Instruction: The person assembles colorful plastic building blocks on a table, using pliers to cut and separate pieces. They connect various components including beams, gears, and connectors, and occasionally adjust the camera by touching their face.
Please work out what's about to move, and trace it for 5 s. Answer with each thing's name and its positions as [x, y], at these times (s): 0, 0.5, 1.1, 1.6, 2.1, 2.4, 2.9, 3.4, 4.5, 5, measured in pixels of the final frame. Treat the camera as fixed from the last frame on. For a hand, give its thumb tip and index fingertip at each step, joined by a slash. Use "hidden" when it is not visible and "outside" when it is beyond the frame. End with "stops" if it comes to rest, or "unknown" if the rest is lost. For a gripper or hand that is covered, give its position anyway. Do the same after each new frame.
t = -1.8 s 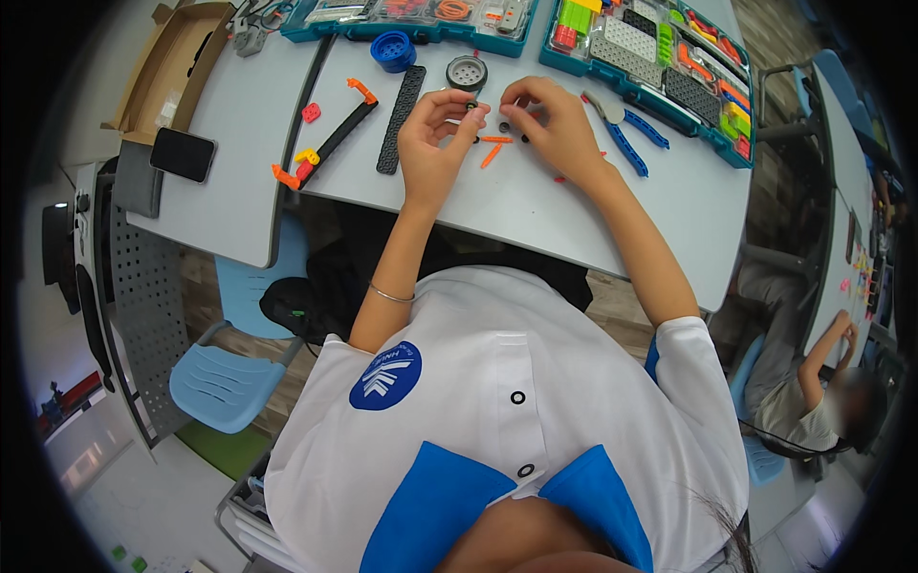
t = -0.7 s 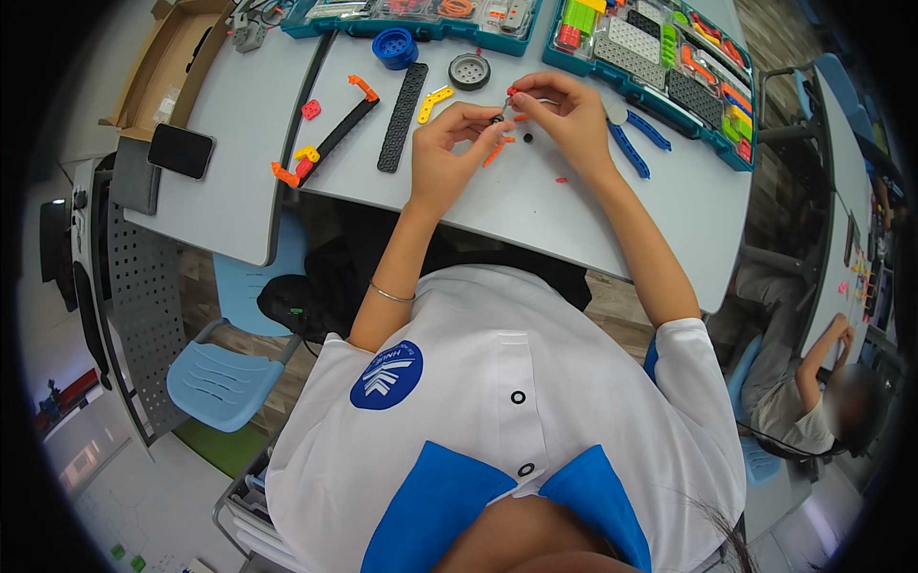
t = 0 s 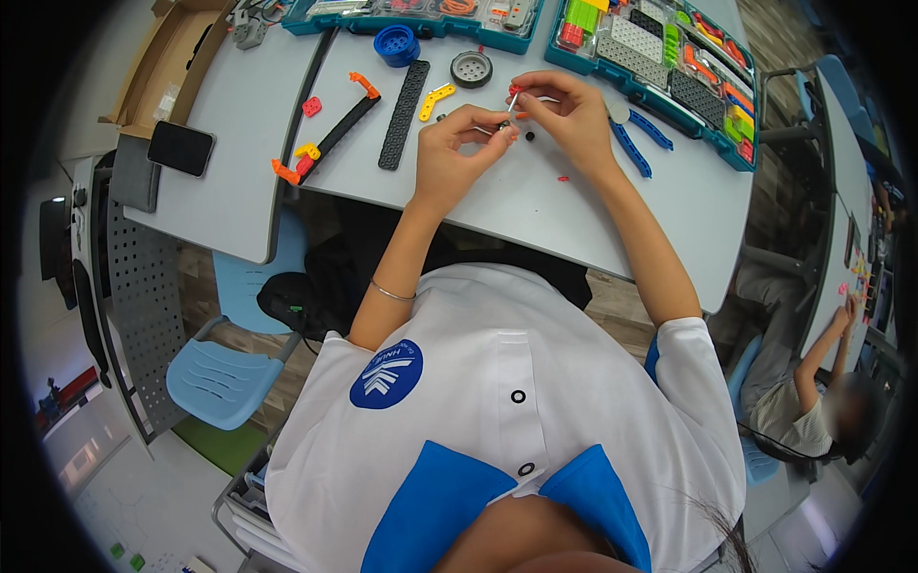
right hand: [522, 97]/[515, 80] [520, 97]/[515, 80] [519, 97]/[516, 83] [519, 100]/[514, 85] [525, 86]/[514, 71] [537, 76]/[504, 74] [527, 84]/[497, 82] [529, 86]/[507, 92] [517, 96]/[507, 89] [523, 94]/[511, 85]

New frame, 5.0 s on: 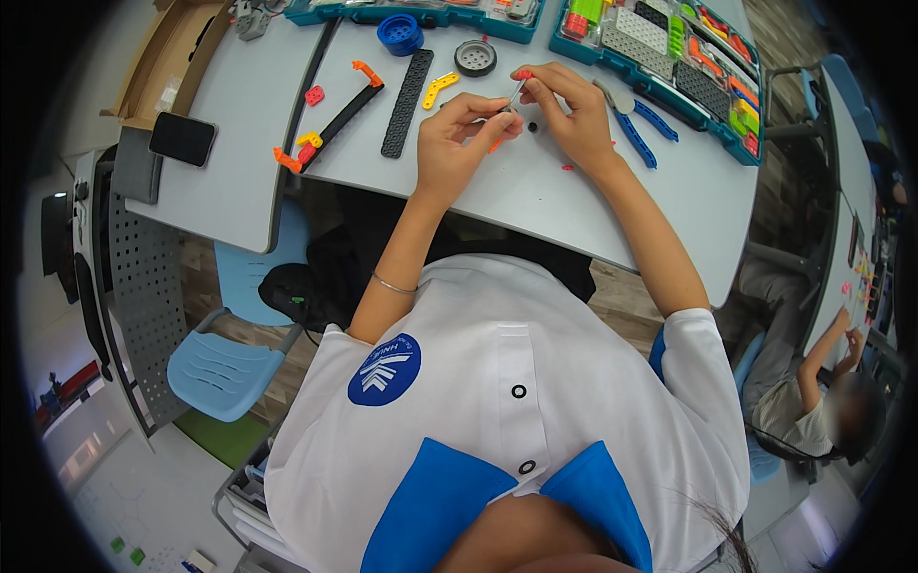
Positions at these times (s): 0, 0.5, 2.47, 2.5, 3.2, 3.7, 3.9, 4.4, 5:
left hand: [509, 117]/[508, 105] [497, 107]/[494, 92] [494, 107]/[495, 94] [495, 108]/[495, 95] [496, 105]/[495, 95] [502, 105]/[501, 99] [508, 103]/[506, 101] [498, 96]/[498, 77] [511, 104]/[508, 86]

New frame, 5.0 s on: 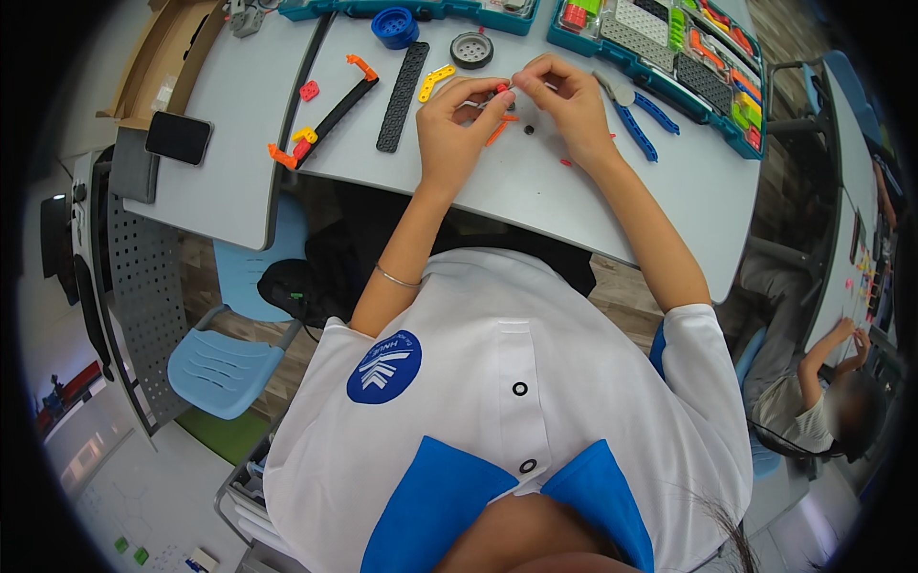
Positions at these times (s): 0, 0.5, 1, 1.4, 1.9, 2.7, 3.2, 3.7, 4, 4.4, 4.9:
metal axle with red connector: [506, 86] [484, 69] [500, 78] [503, 79] [454, 66] [499, 76] [502, 83] [517, 79] [521, 81] [518, 77] [463, 67]
small gray spacer: [509, 105] [509, 105] [524, 68] [526, 71] [455, 65] [491, 79] [505, 81] [523, 67] [524, 69] [517, 76] [465, 62]
left hand: [507, 97]/[504, 78] [480, 84]/[476, 69] [493, 90]/[490, 72] [496, 93]/[493, 74] [456, 75]/[455, 60] [493, 91]/[488, 69] [501, 99]/[496, 72] [504, 102]/[510, 70] [510, 107]/[510, 74] [508, 103]/[503, 71] [467, 81]/[460, 60]
right hand: [521, 76]/[519, 80] [510, 105]/[509, 93] [527, 79]/[521, 65] [529, 78]/[524, 62] [516, 88]/[509, 64] [525, 75]/[519, 62] [516, 88]/[506, 72] [535, 70]/[525, 53] [535, 70]/[523, 52] [529, 80]/[520, 46] [520, 84]/[513, 56]

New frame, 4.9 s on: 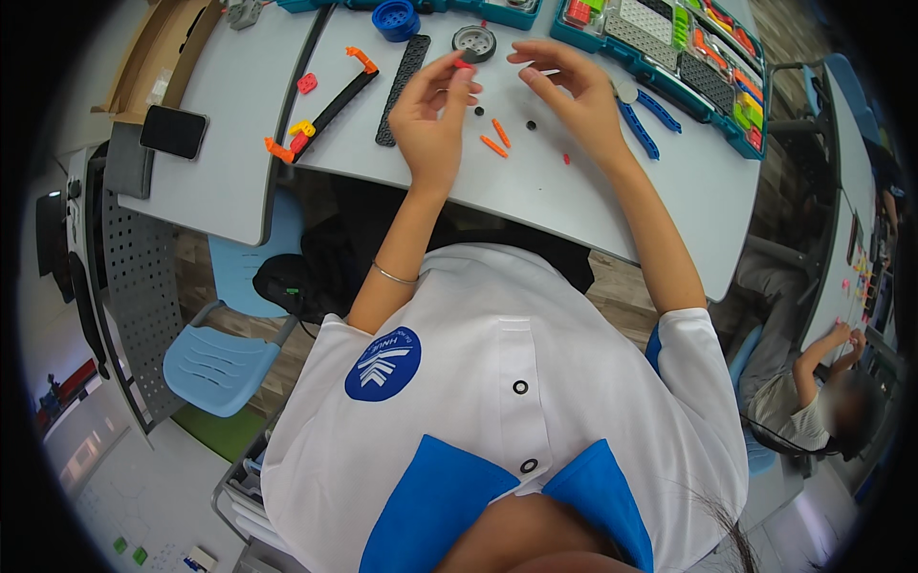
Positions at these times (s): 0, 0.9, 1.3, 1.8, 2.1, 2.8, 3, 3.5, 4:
metal axle with red connector: [465, 60] [469, 70] [476, 72] [468, 74] [458, 69] [467, 70] [466, 79] [474, 70] [447, 62]
small gray spacer: [468, 56] [467, 72] [475, 73] [471, 71] [461, 66] hidden hidden hidden [447, 67]
small gray spacer: hidden [508, 51] [498, 57] [479, 65] [467, 61] hidden hidden hidden [446, 60]
left hand: [469, 75]/[462, 53] [462, 86]/[460, 66] [470, 89]/[466, 68] [466, 85]/[462, 65] [455, 76]/[453, 51] [474, 86]/[467, 67] [473, 93]/[465, 73] [478, 89]/[468, 67] [454, 80]/[443, 62]
right hand: [523, 79]/[516, 51] [508, 63]/[504, 51] [500, 70]/[502, 58] [492, 75]/[485, 60] [471, 64]/[474, 23] [471, 79]/[464, 60] [471, 87]/[468, 72] [477, 79]/[479, 60] [477, 56]/[484, 16]

